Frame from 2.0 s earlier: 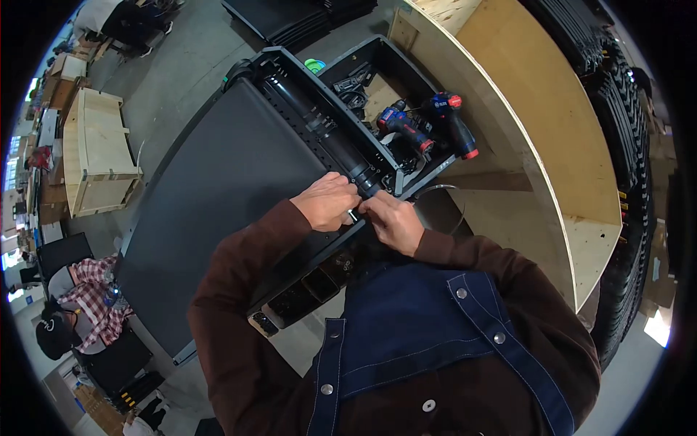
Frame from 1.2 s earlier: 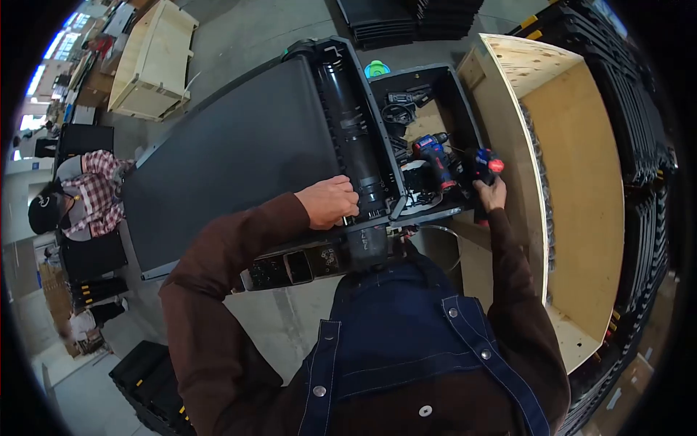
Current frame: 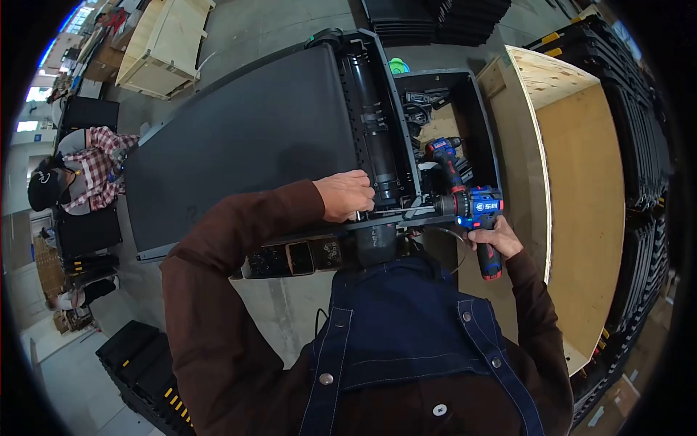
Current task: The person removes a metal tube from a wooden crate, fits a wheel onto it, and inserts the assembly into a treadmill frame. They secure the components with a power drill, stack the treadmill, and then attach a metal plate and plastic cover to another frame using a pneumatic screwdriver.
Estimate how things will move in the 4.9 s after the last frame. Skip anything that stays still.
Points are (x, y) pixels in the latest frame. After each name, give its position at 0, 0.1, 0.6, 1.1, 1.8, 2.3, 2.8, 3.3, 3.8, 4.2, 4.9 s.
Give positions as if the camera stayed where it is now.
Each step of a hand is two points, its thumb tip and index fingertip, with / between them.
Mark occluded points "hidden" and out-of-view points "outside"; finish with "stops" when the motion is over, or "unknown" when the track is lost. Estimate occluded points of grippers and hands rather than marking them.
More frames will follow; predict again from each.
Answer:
blue cordless drill with long bit: (479, 213) (479, 211) (476, 206) (515, 191) (494, 180) stops
blue cordless drill with short bit: (444, 154) (444, 154) (444, 154) (444, 154) (444, 154) (442, 150) (488, 191) (437, 281) (383, 294) (380, 297) (490, 230)
small screw: hidden hidden hidden hidden hidden hidden hidden hidden (305, 266) (315, 278) (421, 209)
left hand: (353, 217)/(362, 212) (352, 216)/(362, 212) (358, 212)/(372, 207) (311, 209)/(307, 190) (318, 217)/(311, 200) (302, 284)/(294, 275) (300, 268)/(298, 264) (303, 261)/(298, 255) (297, 267)/(302, 259) (306, 280)/(317, 272) (417, 206)/(419, 203)
right hand: (470, 236)/(470, 226) (470, 235)/(469, 224) (468, 228)/(464, 217) (501, 205)/(500, 190) (496, 183)/(507, 177) (436, 166)/(454, 145) (488, 209)/(478, 194) (421, 291)/(427, 270) (380, 305)/(381, 273) (375, 321)/(368, 286) (479, 251)/(477, 225)

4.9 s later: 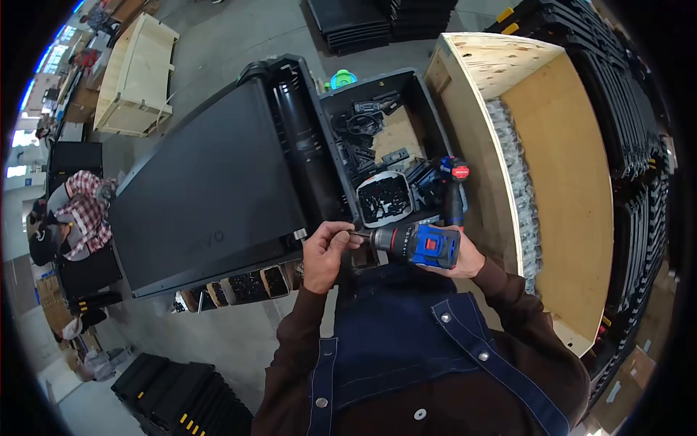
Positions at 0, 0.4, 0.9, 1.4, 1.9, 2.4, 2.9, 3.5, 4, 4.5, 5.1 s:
blue cordless drill with short bit: (427, 246) (480, 178) (501, 156) (509, 146) (502, 135) (461, 123) (354, 61) (300, 50) (291, 47) (387, 132) (402, 159)
small screw: (352, 233) (407, 165) (440, 138) (453, 118) (444, 89) (383, 94) hidden hidden hidden hidden hidden
small black plastic clip: (394, 158) (394, 158) (374, 143) (339, 121) (292, 94) (308, 94) (308, 91) (312, 97) (309, 95) (311, 100) hidden
black UREVO treadmill: (223, 191) (223, 191) (223, 191) (223, 191) (223, 191) (223, 191) (223, 191) (223, 191) (223, 191) (223, 191) (206, 198)
left hand: (346, 232)/(351, 228) (388, 151)/(403, 161) (403, 155)/(405, 145) (402, 148)/(402, 141) (294, 105)/(289, 111) (321, 99)/(301, 92) (319, 103)/(299, 92) (319, 103)/(299, 92) (319, 103)/(298, 92) (319, 109)/(294, 96) (223, 238)/(201, 228)
right hand: (419, 268)/(415, 241) (457, 215)/(448, 192) (477, 188)/(472, 169) (486, 178)/(480, 159) (481, 158)/(474, 134) (446, 155)/(438, 133) (368, 95)/(354, 77) (337, 65)/(341, 61) (333, 63)/(327, 59) (389, 154)/(400, 134) (402, 177)/(405, 158)

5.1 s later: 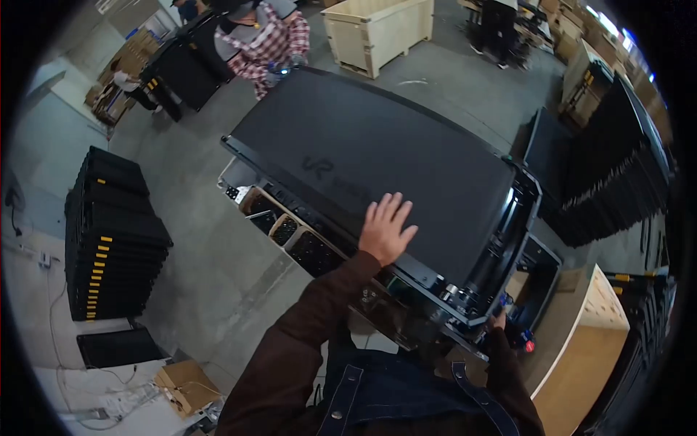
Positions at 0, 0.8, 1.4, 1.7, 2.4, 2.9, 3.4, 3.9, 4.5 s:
black UREVO treadmill: (387, 174) (354, 153) (348, 145) (328, 124) (308, 119) (315, 123) (319, 123) (316, 121) (322, 134)
left hand: (413, 228)/(408, 202) (372, 240)/(380, 215) (284, 169)/(286, 157) (274, 160)/(275, 159) (272, 155)/(271, 147) (273, 158)/(273, 152) (275, 161)/(275, 158) (273, 161)/(274, 153) (275, 159)/(280, 147)
right hand: (487, 313)/(498, 304) (379, 284)/(374, 288) (251, 144)/(253, 145) (231, 124)/(235, 123) (233, 126)/(237, 127) (233, 127)/(238, 128) (234, 127)/(239, 127) (233, 127)/(238, 127) (264, 130)/(266, 135)

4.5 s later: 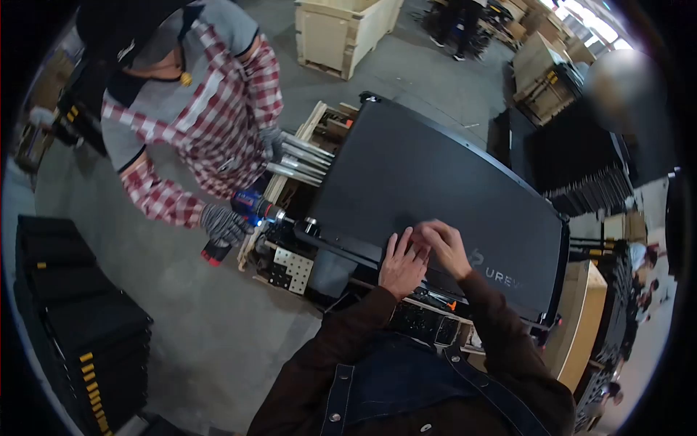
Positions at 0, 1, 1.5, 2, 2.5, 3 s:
black UREVO treadmill: (441, 207) (489, 307) (485, 319) (492, 314) (494, 313) (527, 311)
left hand: (427, 261)/(427, 244) (522, 308)/(531, 291) (519, 317)/(528, 299) (524, 311)/(533, 293) stops
right hand: (426, 232)/(418, 234) (499, 358)/(492, 351) (498, 366)/(489, 358) (499, 366)/(489, 357) (501, 365)/(491, 356) (510, 362)/(503, 354)

